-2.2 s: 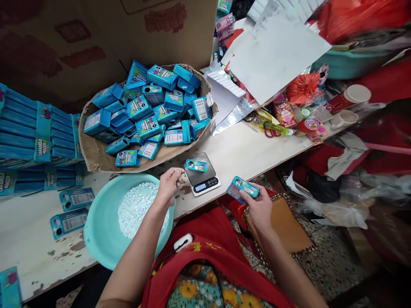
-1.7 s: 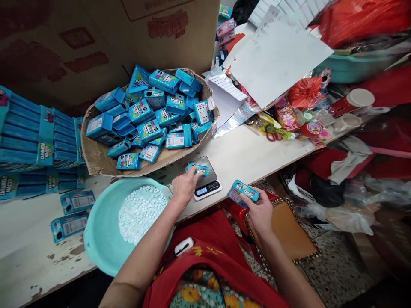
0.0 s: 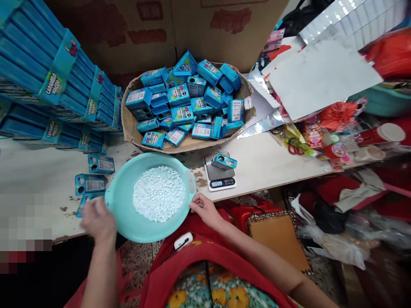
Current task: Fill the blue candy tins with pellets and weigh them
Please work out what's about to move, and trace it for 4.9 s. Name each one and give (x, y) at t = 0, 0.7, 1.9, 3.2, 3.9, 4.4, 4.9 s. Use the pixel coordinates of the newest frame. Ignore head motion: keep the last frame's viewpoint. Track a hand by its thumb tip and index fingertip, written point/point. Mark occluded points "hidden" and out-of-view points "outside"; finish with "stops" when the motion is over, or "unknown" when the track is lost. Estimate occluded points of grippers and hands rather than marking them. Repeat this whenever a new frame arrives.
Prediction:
blue candy tin: (224, 162) (224, 162) (224, 162) (172, 190) (223, 166) stops
handful of white pellets: hidden (178, 190) (169, 210) (144, 195) hidden hidden hidden
left hand: (104, 199)/(104, 198) (187, 190)/(185, 189) (176, 196)/(173, 205) (131, 178)/(143, 178) (152, 180)/(152, 183) (161, 185)/(160, 187) (165, 185)/(163, 188)
right hand: (191, 203)/(194, 206) (189, 202)/(195, 201) (215, 180)/(226, 171) (166, 196)/(169, 185) (222, 169)/(228, 157) (252, 177)/(250, 174) (251, 178)/(248, 177)

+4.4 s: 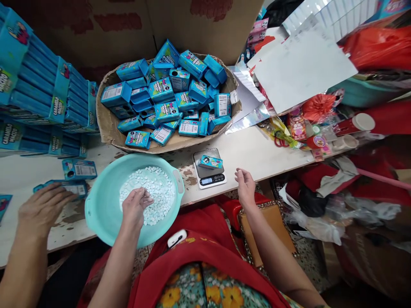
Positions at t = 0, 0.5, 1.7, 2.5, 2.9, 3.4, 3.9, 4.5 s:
blue candy tin: (210, 163) (210, 163) (174, 176) (213, 161) (213, 161) (213, 161) (217, 160) (213, 161)
left hand: (146, 188)/(145, 191) (150, 189)/(150, 192) (140, 178)/(143, 177) (152, 193)/(153, 188) (153, 194)/(154, 191) (156, 195)/(157, 194) (155, 196)/(156, 195) (152, 199)/(153, 197)
right hand: (240, 173)/(238, 170) (239, 174)/(237, 172) (174, 185)/(174, 173) (243, 172)/(246, 167) (237, 178)/(239, 175) (229, 178)/(234, 172) (214, 167)/(220, 157) (211, 167)/(216, 155)

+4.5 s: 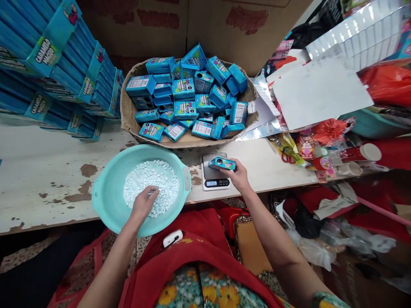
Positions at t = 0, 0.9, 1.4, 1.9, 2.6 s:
blue candy tin: (222, 164) (221, 163) (202, 170) (156, 190) (159, 189)
left hand: (159, 191)/(158, 190) (163, 189)/(163, 189) (147, 195)/(149, 190) (125, 187)/(136, 184) (136, 204)/(138, 186)
right hand: (221, 170)/(227, 159) (231, 177)/(239, 167) (198, 179)/(204, 165) (152, 201)/(152, 188) (152, 202)/(155, 188)

